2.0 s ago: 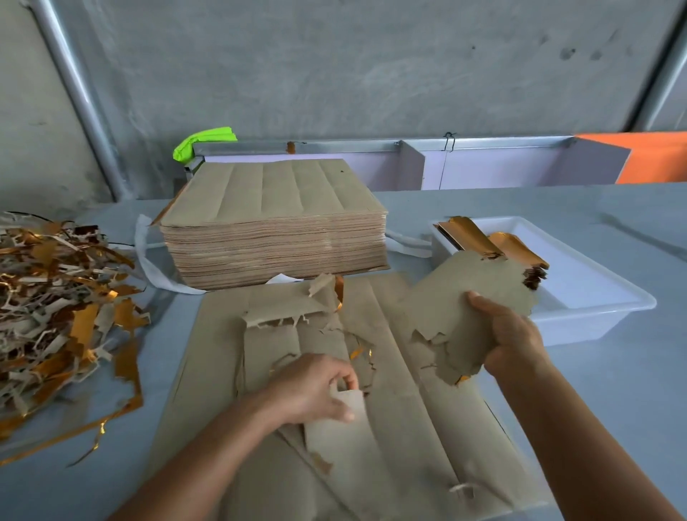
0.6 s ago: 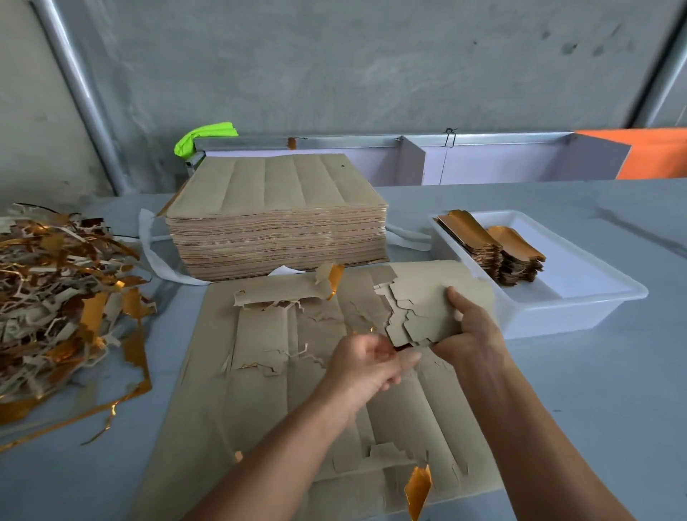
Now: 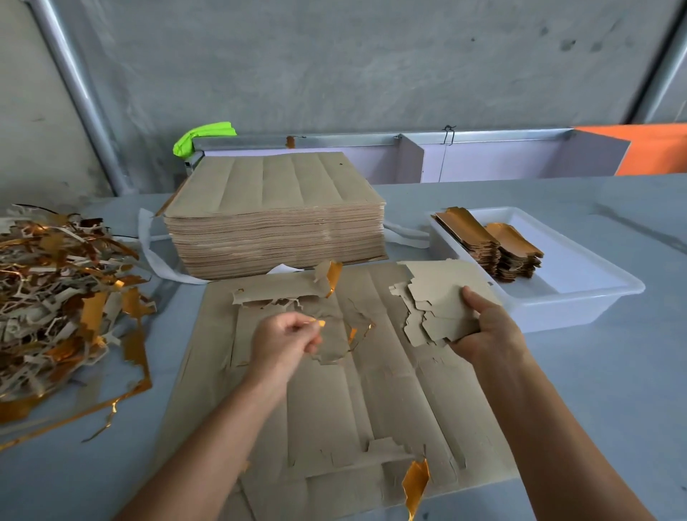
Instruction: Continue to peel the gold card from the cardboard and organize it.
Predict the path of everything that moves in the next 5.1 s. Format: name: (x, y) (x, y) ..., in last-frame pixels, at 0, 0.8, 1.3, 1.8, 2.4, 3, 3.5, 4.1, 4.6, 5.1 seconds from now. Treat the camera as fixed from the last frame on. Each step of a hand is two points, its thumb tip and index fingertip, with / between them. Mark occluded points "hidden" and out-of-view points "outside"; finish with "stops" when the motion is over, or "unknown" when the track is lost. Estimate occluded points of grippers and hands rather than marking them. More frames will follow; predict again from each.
stack of gold cards: (442, 301) (410, 342) (403, 346) (371, 351) (438, 320) (378, 356) (385, 349) (394, 339) (387, 285) (383, 276)
die-cut cardboard scrap frame: (306, 381) (296, 388) (292, 389) (285, 400) (284, 389) (263, 406) (263, 402) (291, 367) (282, 375) (284, 395)
gold card with brown back: (277, 287) (277, 287) (277, 287) (277, 287) (277, 287) (277, 287) (277, 287) (314, 271) (286, 220) (325, 238)
gold card with brown back: (322, 408) (322, 408) (315, 401) (334, 370) hidden hidden hidden hidden hidden hidden
gold card with brown back: (249, 333) (249, 333) (249, 333) (249, 333) (249, 333) (249, 333) (249, 333) (249, 333) (291, 335) (296, 354)
left hand: (314, 327)/(318, 326) (331, 406)/(317, 369) (319, 372)/(315, 354) (342, 340)/(341, 320) (346, 420)/(323, 358) (274, 439)/(273, 418) (265, 434)/(264, 434) (302, 290)/(308, 292) (267, 244)/(274, 218) (311, 271)/(318, 235)
right hand: (447, 286)/(453, 292) (404, 323)/(415, 317) (395, 333)/(400, 328) (339, 343)/(342, 336) (435, 301)/(451, 300) (370, 338)/(375, 329) (378, 332)/(386, 330) (390, 320)/(399, 314) (380, 269)/(387, 257) (370, 250)/(378, 243)

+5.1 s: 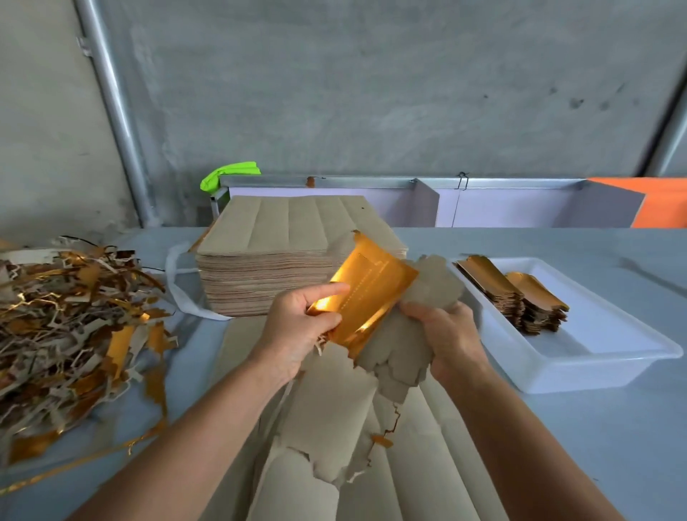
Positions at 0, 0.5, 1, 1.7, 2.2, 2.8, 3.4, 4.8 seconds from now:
stack of gold cards: (413, 328) (414, 317) (420, 322) (415, 337) (424, 343) (460, 329) (484, 322) (408, 362)
die-cut cardboard scrap frame: (311, 451) (342, 457) (354, 467) (342, 473) (317, 399) (331, 457) (321, 468) (309, 397)
gold card with brown back: (365, 292) (392, 301) (404, 306) hidden hidden hidden hidden hidden
gold card with brown back: (327, 408) (351, 447) (357, 468) (352, 473) (364, 461) (364, 461) (349, 422) (365, 393)
gold card with brown back: (295, 489) hidden hidden hidden hidden outside outside (302, 480)
left hand: (340, 318)/(351, 284) (362, 350)/(389, 312) (391, 365)/(414, 314) (417, 359)/(397, 330) (275, 254)/(283, 263) (340, 340)/(328, 297) (355, 336)/(358, 361) (276, 306)/(279, 320)
right hand: (400, 301)/(409, 294) (398, 304)/(400, 298) (407, 317)/(398, 307) (402, 325)/(400, 324) (424, 336)/(425, 332) (454, 319)/(459, 317) (484, 309)/(492, 311) (403, 344)/(414, 344)

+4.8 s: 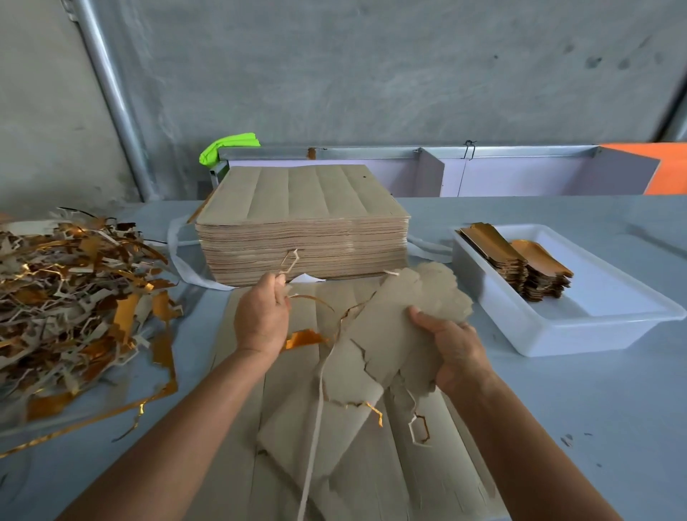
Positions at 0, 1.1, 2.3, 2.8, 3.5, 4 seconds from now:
stack of gold cards: (408, 325) (480, 316) (446, 341) (433, 348) (432, 303) (434, 333)
die-cut cardboard scrap frame: (311, 360) (274, 340) (296, 359) (304, 360) (291, 369) (293, 372)
gold card with brown back: (306, 435) hidden (313, 392) (320, 382) (332, 316) (337, 330)
left hand: (276, 272)/(280, 286) (305, 332)/(300, 340) (253, 336)/(250, 329) (338, 394)/(309, 360) (316, 299)/(323, 301) (328, 320)/(317, 334)
right hand: (403, 307)/(414, 308) (477, 298)/(492, 298) (438, 320)/(454, 316) (421, 329)/(433, 325) (425, 283)/(436, 275) (411, 319)/(415, 302)

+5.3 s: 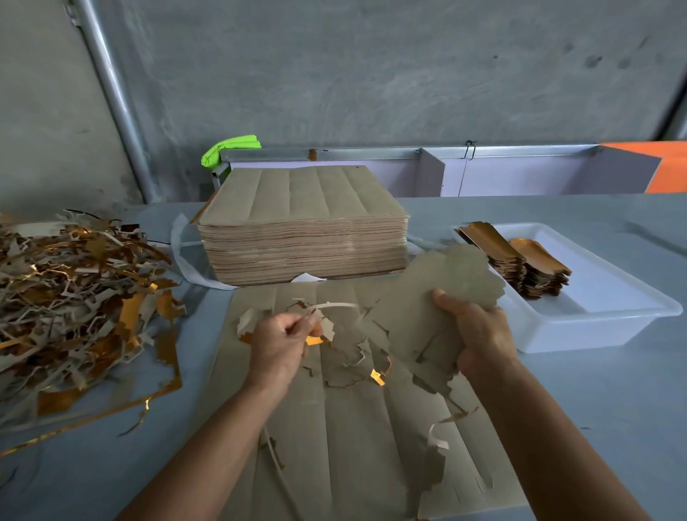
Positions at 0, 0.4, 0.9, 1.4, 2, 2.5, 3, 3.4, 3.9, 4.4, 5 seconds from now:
stack of gold cards: (438, 312) (430, 305) (491, 307) (459, 317) (443, 313) (393, 308) (347, 303) (301, 303) (329, 322) (325, 350) (345, 338)
die-cut cardboard scrap frame: (311, 344) (320, 341) (296, 355) (296, 366) (303, 367) (259, 355) (106, 244) (74, 311) (89, 329) hidden hidden
left hand: (314, 311)/(322, 330) (351, 333)/(349, 340) (281, 333)/(287, 328) (309, 367)/(297, 331) (325, 345)/(319, 333) (260, 313)/(254, 318) (49, 210)/(40, 212) (69, 287)/(11, 261) (108, 303)/(41, 277) (306, 304)/(300, 337) (320, 347)/(325, 338)
right hand: (430, 285)/(447, 286) (423, 286)/(438, 287) (489, 286)/(507, 296) (457, 298)/(470, 304) (439, 294)/(459, 299) unknown

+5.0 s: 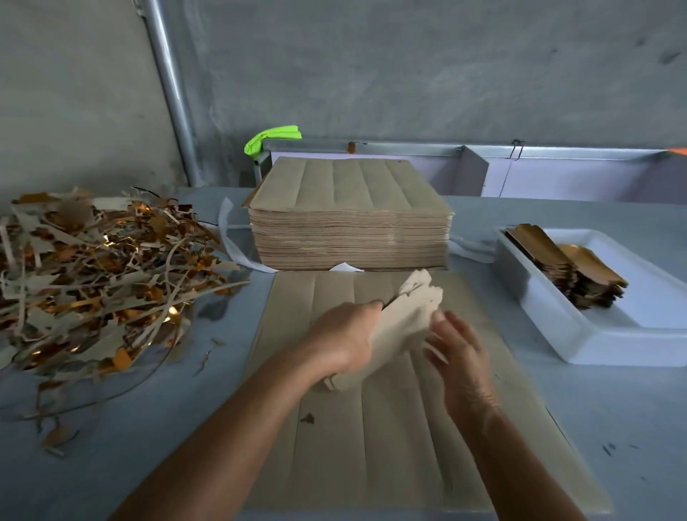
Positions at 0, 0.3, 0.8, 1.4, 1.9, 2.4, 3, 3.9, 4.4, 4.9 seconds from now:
stack of gold cards: (389, 328) (393, 360) (386, 354) (413, 347) (398, 336) (387, 359) (387, 359) (389, 360) (376, 322) (394, 341)
left hand: (363, 334)/(369, 325) (376, 349)/(389, 341) (383, 363)/(376, 314) (376, 343)/(387, 348) (365, 334)/(360, 312) (361, 354)/(362, 330) (358, 325)/(360, 333) (370, 329)/(364, 347) (356, 330)/(351, 325) (377, 319)/(370, 311)
right hand: (432, 316)/(434, 310) (407, 318)/(419, 311) (410, 314)/(408, 327) (417, 329)/(416, 336) (420, 335)/(426, 321) (422, 352)/(418, 344) (429, 328)/(410, 344) (432, 327)/(416, 351) (411, 329)/(416, 324) (411, 338)/(404, 320)

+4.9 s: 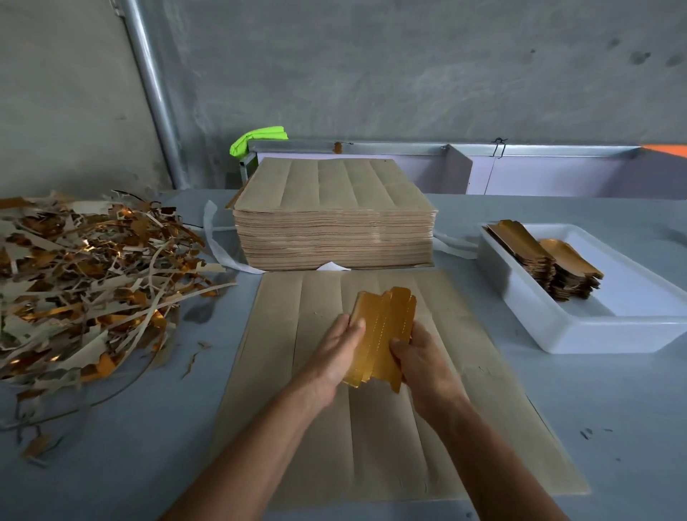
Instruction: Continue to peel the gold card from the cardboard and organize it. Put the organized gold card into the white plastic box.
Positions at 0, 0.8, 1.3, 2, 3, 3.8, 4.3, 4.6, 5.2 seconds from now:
stack of gold cards: (379, 337) (483, 294) (576, 237) (574, 243) (566, 251) (567, 245) (562, 249) (561, 256) (561, 256)
left hand: (361, 316)/(355, 309) (467, 299)/(474, 303) (559, 244)/(559, 232) (588, 268)/(587, 265) (577, 286)/(576, 278) (553, 296)/(551, 299) (550, 306)/(547, 300) (541, 300)/(547, 289) (343, 335)/(340, 330)
right hand: (395, 334)/(388, 316) (508, 316)/(505, 309) (600, 260)/(600, 250) (604, 254)/(596, 245) (592, 270)/(587, 269) (575, 261)/(564, 269) (561, 269)/(552, 278) (560, 240)/(548, 247) (447, 351)/(439, 351)

